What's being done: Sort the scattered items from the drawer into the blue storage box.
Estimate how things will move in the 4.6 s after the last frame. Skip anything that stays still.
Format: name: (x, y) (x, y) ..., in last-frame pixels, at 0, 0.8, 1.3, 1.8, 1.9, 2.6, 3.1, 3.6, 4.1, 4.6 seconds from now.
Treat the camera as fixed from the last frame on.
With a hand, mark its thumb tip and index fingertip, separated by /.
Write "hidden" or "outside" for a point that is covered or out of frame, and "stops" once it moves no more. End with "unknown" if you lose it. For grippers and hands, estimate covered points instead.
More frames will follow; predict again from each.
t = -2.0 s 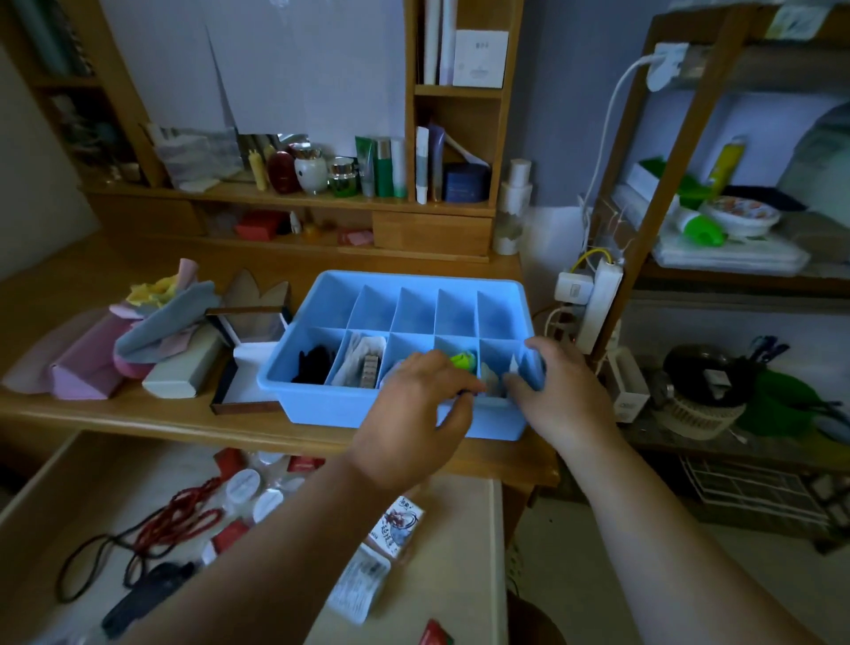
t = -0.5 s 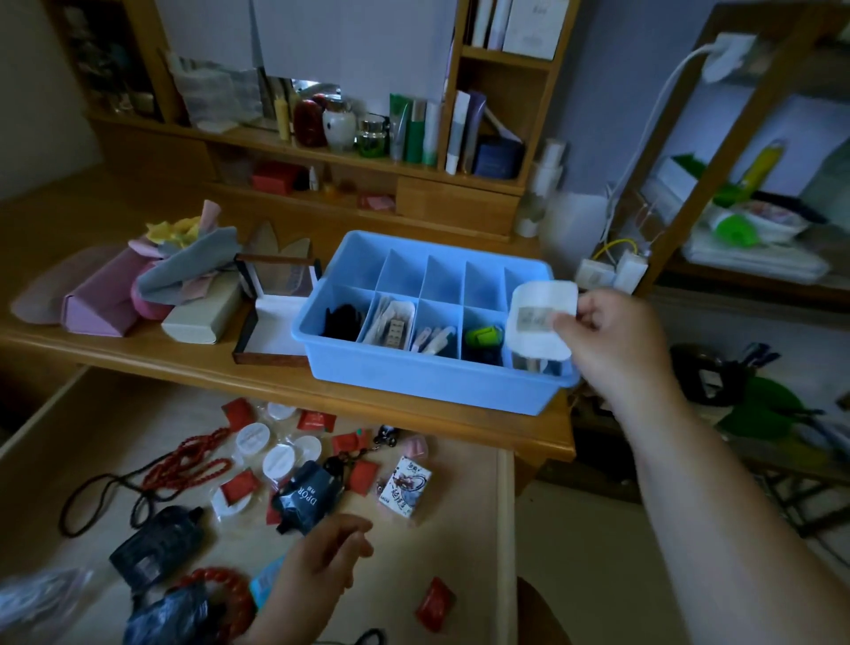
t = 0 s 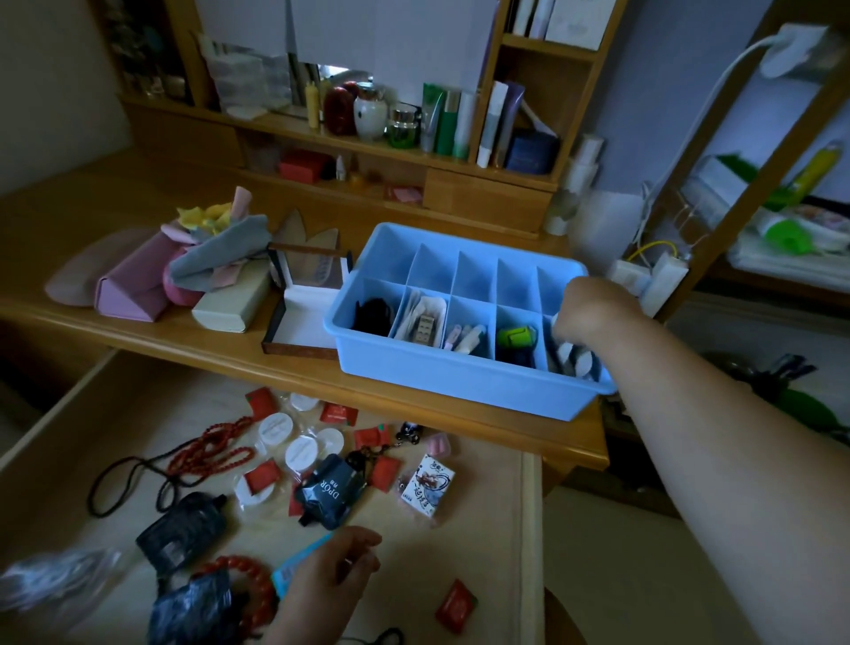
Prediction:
black spouted pouch: (332, 489) (332, 489) (338, 486) (332, 502) (315, 496) (355, 598) (456, 589) stops
teal plastic case: (300, 564) (337, 563) (396, 596) stops
black round bead ornament: hidden hidden hidden (355, 464) (355, 464) (355, 464) (355, 464) (309, 497) (244, 543) (205, 587)
left hand: (364, 564)/(378, 548) (348, 563)/(359, 547) (332, 500)/(320, 452) (324, 512)/(322, 505) (303, 511)/(309, 492) (335, 588)/(354, 565) (346, 508)/(356, 486) (340, 564)/(359, 530) (263, 553)/(268, 539) (239, 578)/(251, 560)
right hand: (568, 327)/(576, 323) (543, 332)/(549, 311) (383, 579)/(376, 553) (431, 427)/(423, 422) (460, 396)/(455, 385) (436, 592)/(434, 542) (416, 524)/(420, 518) (400, 542)/(390, 515) (454, 370)/(469, 329) (411, 464)/(406, 428)

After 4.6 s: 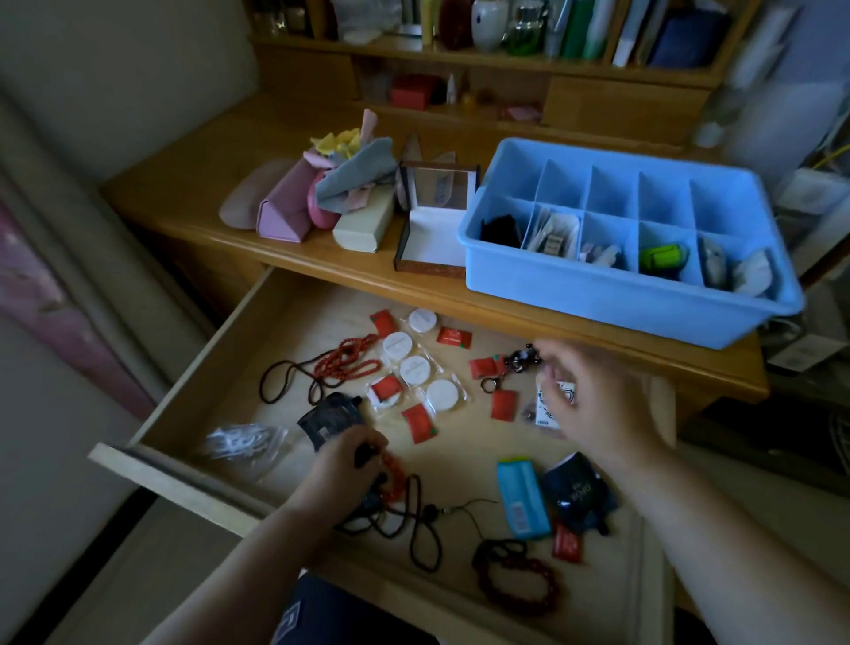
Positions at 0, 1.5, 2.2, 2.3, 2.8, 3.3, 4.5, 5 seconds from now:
blue divided storage box: (624, 239) (624, 239) (675, 259) (684, 264) (658, 288) (646, 223) (609, 235) (609, 235)
white illustrated card box: (554, 404) (554, 404) (554, 404) (554, 404) (554, 404) (554, 404) (536, 441) (581, 424)
pale pink bead bracelet: (530, 414) (530, 414) (530, 414) (530, 414) (530, 414) (530, 414) (530, 414) (513, 457)
black round bead ornament: (364, 455) (467, 524) stops
left hand: (383, 457)/(391, 444) (445, 306)/(454, 282) (570, 319)/(562, 336) (536, 278)/(536, 303) (557, 251)/(565, 245) (624, 224)/(626, 238) (436, 460)/(443, 459) (436, 458)/(443, 451)
right hand: (540, 375)/(535, 342) (599, 286)/(607, 254) (686, 291)/(700, 293) (743, 294)/(762, 287) (796, 248)/(789, 235) (746, 283)/(783, 245) (521, 457)/(528, 403) (518, 452)/(516, 427)

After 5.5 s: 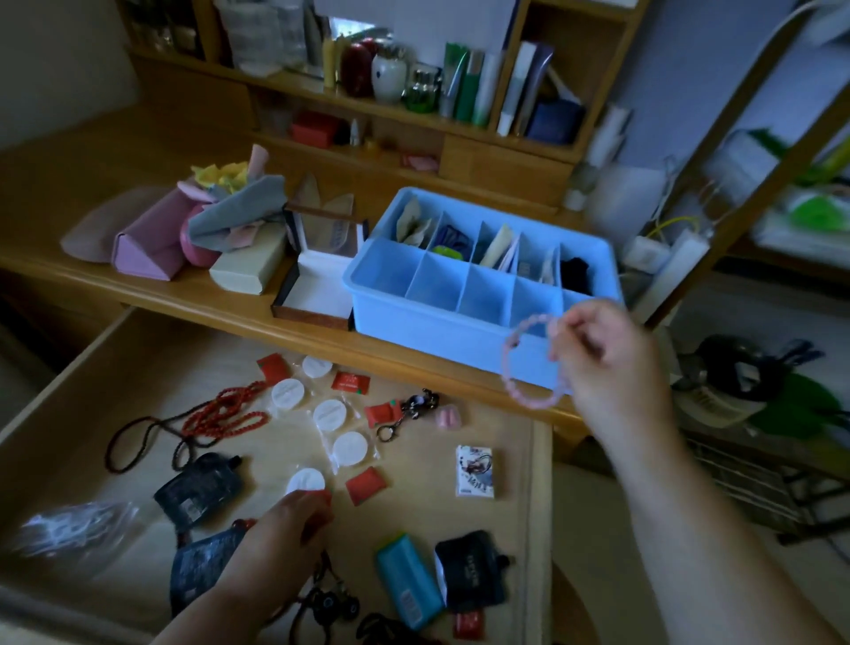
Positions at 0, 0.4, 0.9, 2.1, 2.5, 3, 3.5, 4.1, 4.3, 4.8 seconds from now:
pale pink bead bracelet: (534, 362) (575, 327) hidden (584, 337) (584, 337) (584, 337) (584, 337) (584, 337) (584, 337) hidden
black hair tie: (329, 605) (329, 605) (323, 595) (405, 478) hidden hidden hidden (581, 278) stops
dark red bead bracelet: (392, 633) (392, 633) (392, 633) (392, 633) hidden hidden hidden outside (450, 576) (618, 291)
left hand: (329, 526)/(338, 522) (323, 528)/(333, 532) (330, 613)/(340, 576) (400, 482)/(408, 491) unknown
right hand: (552, 322)/(556, 329) (593, 309)/(577, 309) (471, 422)/(472, 433) (400, 485)/(394, 475) unknown

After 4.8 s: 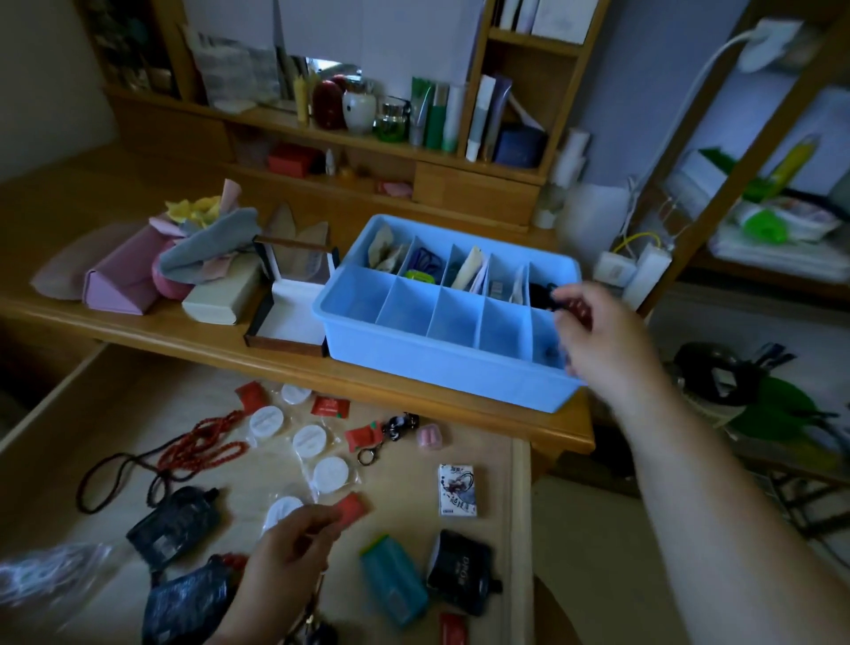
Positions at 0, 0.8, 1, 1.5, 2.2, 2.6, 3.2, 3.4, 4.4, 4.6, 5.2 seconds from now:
black spouted pouch: (462, 571) (462, 571) (462, 571) (462, 571) (462, 571) (462, 571) (462, 571) (462, 571) (462, 571) (462, 571) (442, 567)
red large-bead bracelet: (235, 564) (235, 564) (235, 564) (235, 564) (235, 564) (235, 564) (314, 539) (317, 518) (516, 374) (545, 353) (545, 353)
wrapped round white pad: (283, 513) (283, 513) (283, 513) (283, 513) (321, 565) (345, 557) (315, 582) (290, 604) stops
small red packet: (351, 508) (351, 508) (351, 508) (351, 508) (341, 522) (397, 515) stops
black round bead ornament: outside outside outside outside (366, 642) stops
left hand: (332, 534)/(344, 526) (304, 620)/(301, 603) (328, 622)/(344, 590) (309, 560)/(324, 552) (210, 512)/(188, 453) (213, 552)/(204, 485) (307, 522)/(316, 520) (316, 454)/(321, 481) (289, 543)/(300, 527) (362, 560)/(371, 529) (330, 540)/(342, 497)
right hand: (557, 309)/(547, 293) (425, 446)/(418, 449) (350, 609)/(340, 586) (352, 613)/(361, 597) (316, 576)/(300, 533) (381, 558)/(371, 524) (276, 561)/(286, 481) (320, 522)/(301, 506) (527, 339)/(528, 344) (434, 493)/(434, 496) (439, 562)/(436, 513)

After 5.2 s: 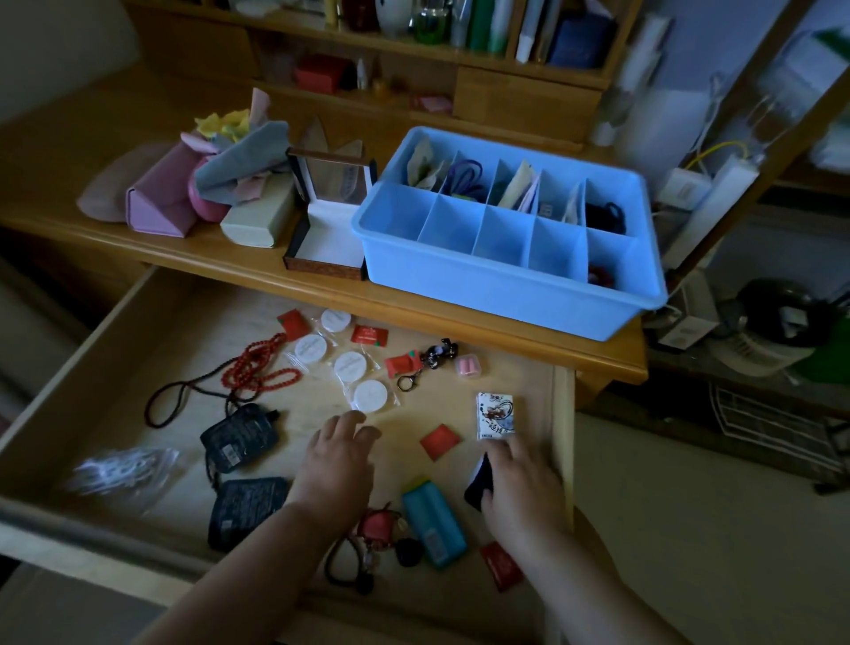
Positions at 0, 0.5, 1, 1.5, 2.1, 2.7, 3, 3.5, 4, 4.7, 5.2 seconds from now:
black spouted pouch: (481, 484) (485, 444) (599, 221) (561, 251) stops
black spouted pouch: (248, 512) (248, 512) (248, 512) (248, 512) (267, 514) (441, 374) (593, 233) (545, 250) (547, 244) (550, 258) hidden
black spouted pouch: (239, 438) (239, 438) (239, 438) (239, 438) (239, 438) (239, 438) (239, 438) (247, 427) (248, 432) (493, 228) (552, 234)
left hand: (373, 455)/(383, 418) (466, 441)/(465, 424) (444, 382)/(450, 360) (293, 478)/(299, 461) (267, 522)/(265, 457) (419, 352)/(432, 357) (356, 394)/(363, 382) (244, 435)/(241, 404) (258, 428)/(244, 416) (495, 196)/(479, 198) (555, 221)/(537, 212)
right hand: (478, 480)/(475, 436) (461, 422)/(480, 402) (587, 202)/(614, 165) (558, 251)/(579, 215) (380, 521)/(381, 507) (449, 388)/(448, 388) (578, 231)/(597, 199) (525, 242)/(536, 231) (525, 248)/(528, 231) (543, 259)/(549, 261) (543, 238)/(561, 214)

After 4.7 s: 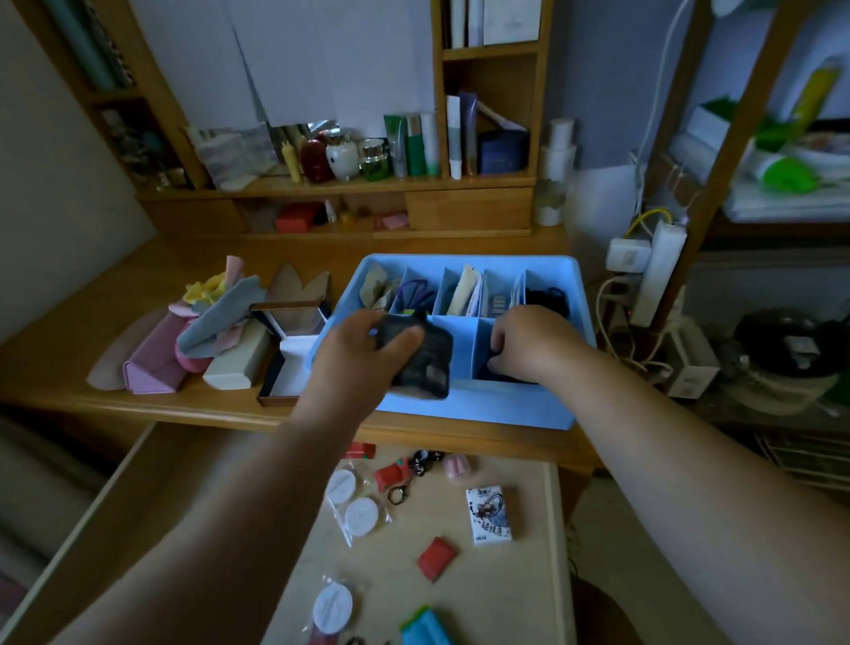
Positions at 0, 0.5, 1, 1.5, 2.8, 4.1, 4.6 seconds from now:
black spouted pouch: (416, 355) (492, 335) (499, 348) (496, 359) (517, 350) hidden hidden
wrapped round white pad: (332, 608) (332, 608) (332, 608) (332, 608) (330, 588) (260, 555) (233, 558)
wrapped round white pad: (361, 516) hidden hidden hidden (358, 517) (275, 546) (242, 555)
wrapped round white pad: (341, 485) (341, 485) (341, 485) (341, 485) (341, 485) (272, 538) (235, 551)
left hand: (414, 326)/(402, 328) (494, 321)/(476, 316) (483, 339)/(471, 348) (490, 338)/(470, 356) (327, 594)/(325, 593) (238, 525)/(265, 514) (233, 547)/(236, 523)
right hand: (490, 359)/(498, 359) (484, 340)/(498, 314) (490, 348)/(498, 324) (499, 352)/(498, 345) (358, 517)/(351, 507) (251, 567)/(255, 522) (304, 475)/(296, 449)

